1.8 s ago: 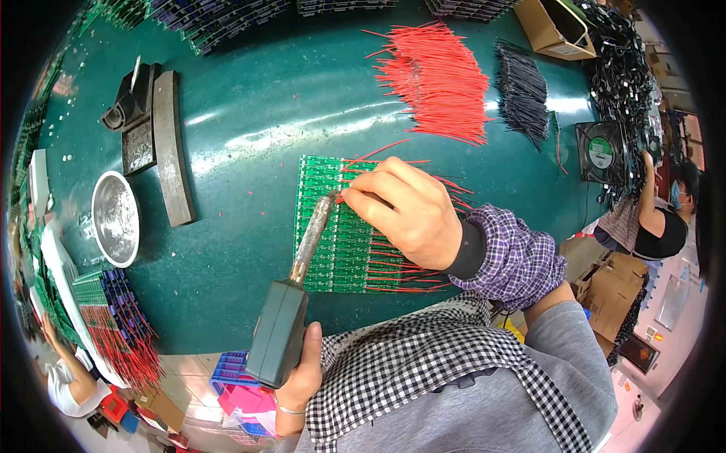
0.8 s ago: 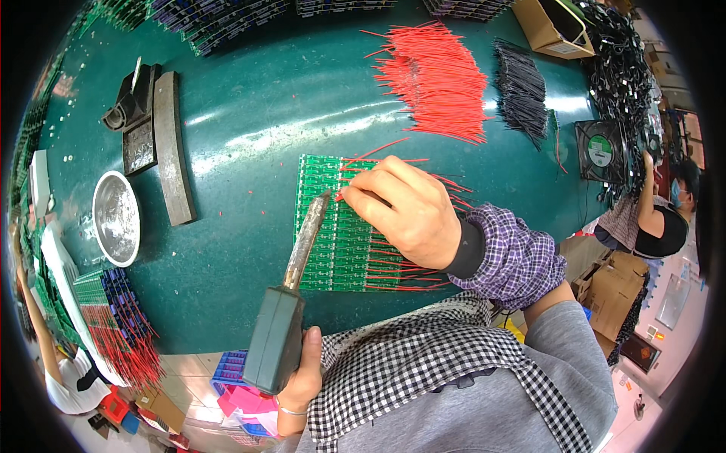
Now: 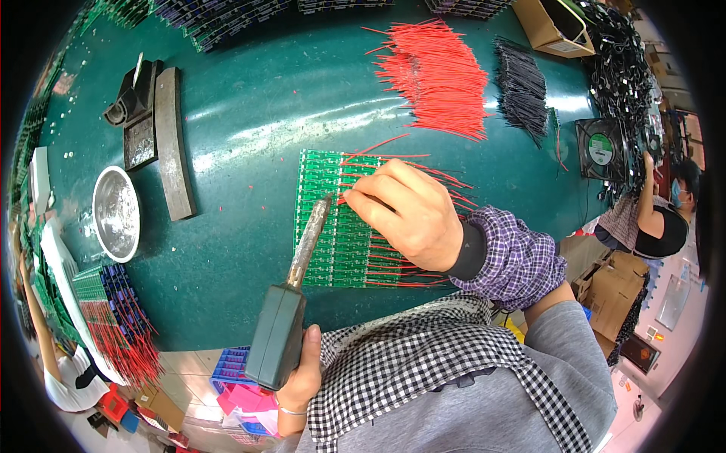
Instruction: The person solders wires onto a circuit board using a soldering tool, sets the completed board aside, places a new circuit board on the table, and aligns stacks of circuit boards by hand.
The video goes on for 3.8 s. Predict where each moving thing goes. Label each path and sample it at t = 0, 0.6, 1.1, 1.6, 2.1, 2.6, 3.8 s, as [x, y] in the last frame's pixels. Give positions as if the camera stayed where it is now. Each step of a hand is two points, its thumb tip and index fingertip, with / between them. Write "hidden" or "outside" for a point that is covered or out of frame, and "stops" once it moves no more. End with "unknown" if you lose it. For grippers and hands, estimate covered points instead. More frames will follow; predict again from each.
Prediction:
small bunch of red wires: [343, 200] [343, 200] [343, 200] [341, 208] [340, 209] hidden [342, 217]

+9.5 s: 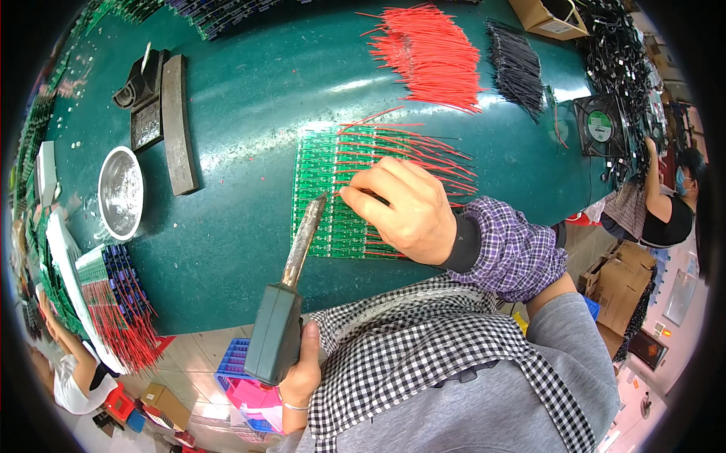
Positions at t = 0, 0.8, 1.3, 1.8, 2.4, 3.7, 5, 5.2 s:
soldering iron with dark green handle: [281, 304] [285, 299] [279, 305] [92, 337] [271, 304] [271, 307] [271, 313] [275, 312]
left hand: [306, 325]/[282, 308] [308, 325]/[285, 307] [304, 327]/[278, 309] [135, 329]/[129, 328] [296, 332]/[264, 309] [295, 332]/[265, 311] [297, 336]/[267, 316] [298, 336]/[270, 316]

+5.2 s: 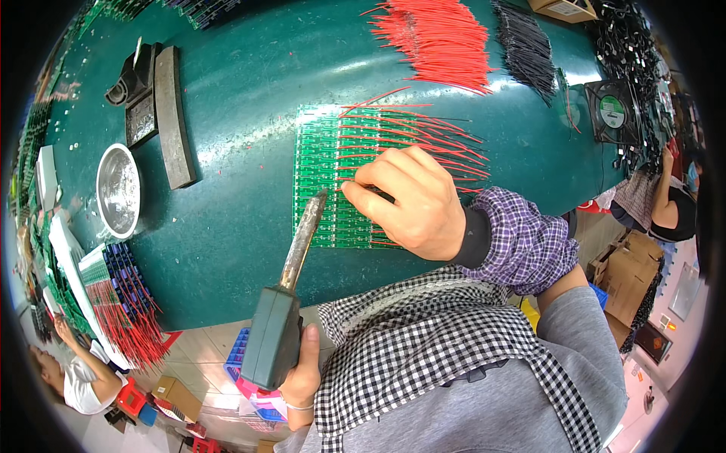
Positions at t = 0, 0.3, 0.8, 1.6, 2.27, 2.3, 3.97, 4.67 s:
single red wire: [374, 97] [374, 97] [374, 97] [374, 97] [353, 104] [353, 105] [357, 198] [358, 199]
left hand: [304, 329]/[274, 310] [307, 328]/[279, 309] [308, 328]/[281, 309] [304, 328]/[273, 308] [297, 326]/[261, 307] [297, 326]/[260, 308] [316, 331]/[292, 314] [308, 332]/[282, 315]
right hand: [368, 204]/[356, 187] [368, 205]/[355, 187] [368, 204]/[353, 185] [370, 207]/[359, 187] [377, 103]/[362, 97] [378, 103]/[364, 97] [377, 203]/[373, 198] [376, 205]/[381, 203]

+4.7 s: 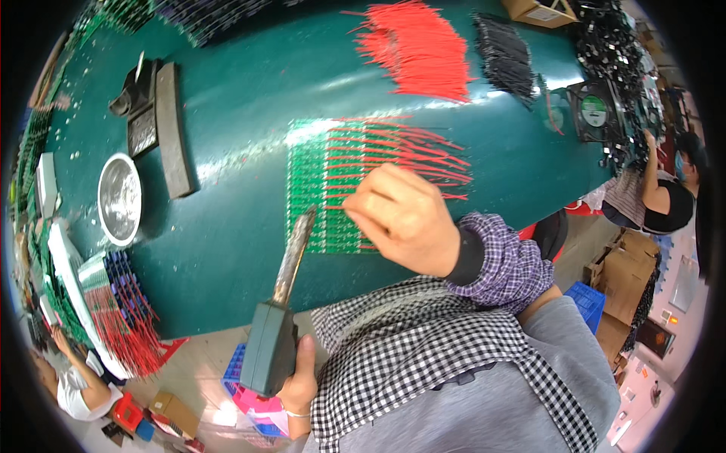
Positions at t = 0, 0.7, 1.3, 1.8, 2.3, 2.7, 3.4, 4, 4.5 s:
soldering iron with dark green handle: [273, 318] [260, 314] [260, 318] [264, 325] [272, 322] [283, 320] [287, 319] [280, 327] [286, 326]
small bunch of red wires: hidden [404, 91] [401, 93] [388, 104] [328, 223] [327, 226] [327, 226] [328, 226] [328, 234]
left hand: [298, 340]/[273, 323] [291, 335]/[261, 319] [291, 338]/[258, 323] [295, 344]/[266, 329] [302, 345]/[271, 326] [307, 344]/[280, 325] [308, 343]/[287, 328] [305, 348]/[279, 330] [310, 349]/[283, 332]
right hand: [357, 212]/[361, 210] [418, 92]/[424, 86] [437, 100]/[426, 89] [414, 111]/[405, 103] [360, 224]/[339, 213] [355, 230]/[338, 217] [356, 233]/[339, 216] [356, 231]/[341, 217] [357, 238]/[340, 225]

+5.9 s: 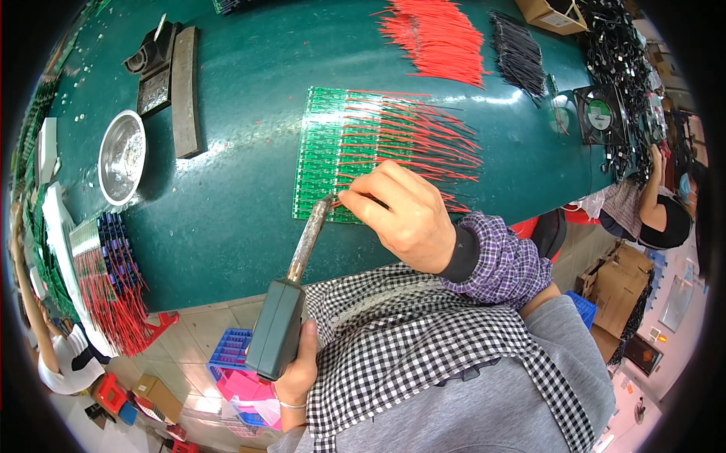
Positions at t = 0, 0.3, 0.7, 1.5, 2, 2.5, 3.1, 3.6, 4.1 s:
soldering iron with dark green handle: [286, 298] [285, 299] [278, 306] [281, 307] [287, 303] [276, 311] [278, 311] [283, 310] [288, 307]
small bunch of red wires: hidden [338, 203] [336, 204] [334, 210] [336, 210] [335, 210] [335, 217] [338, 217] hidden

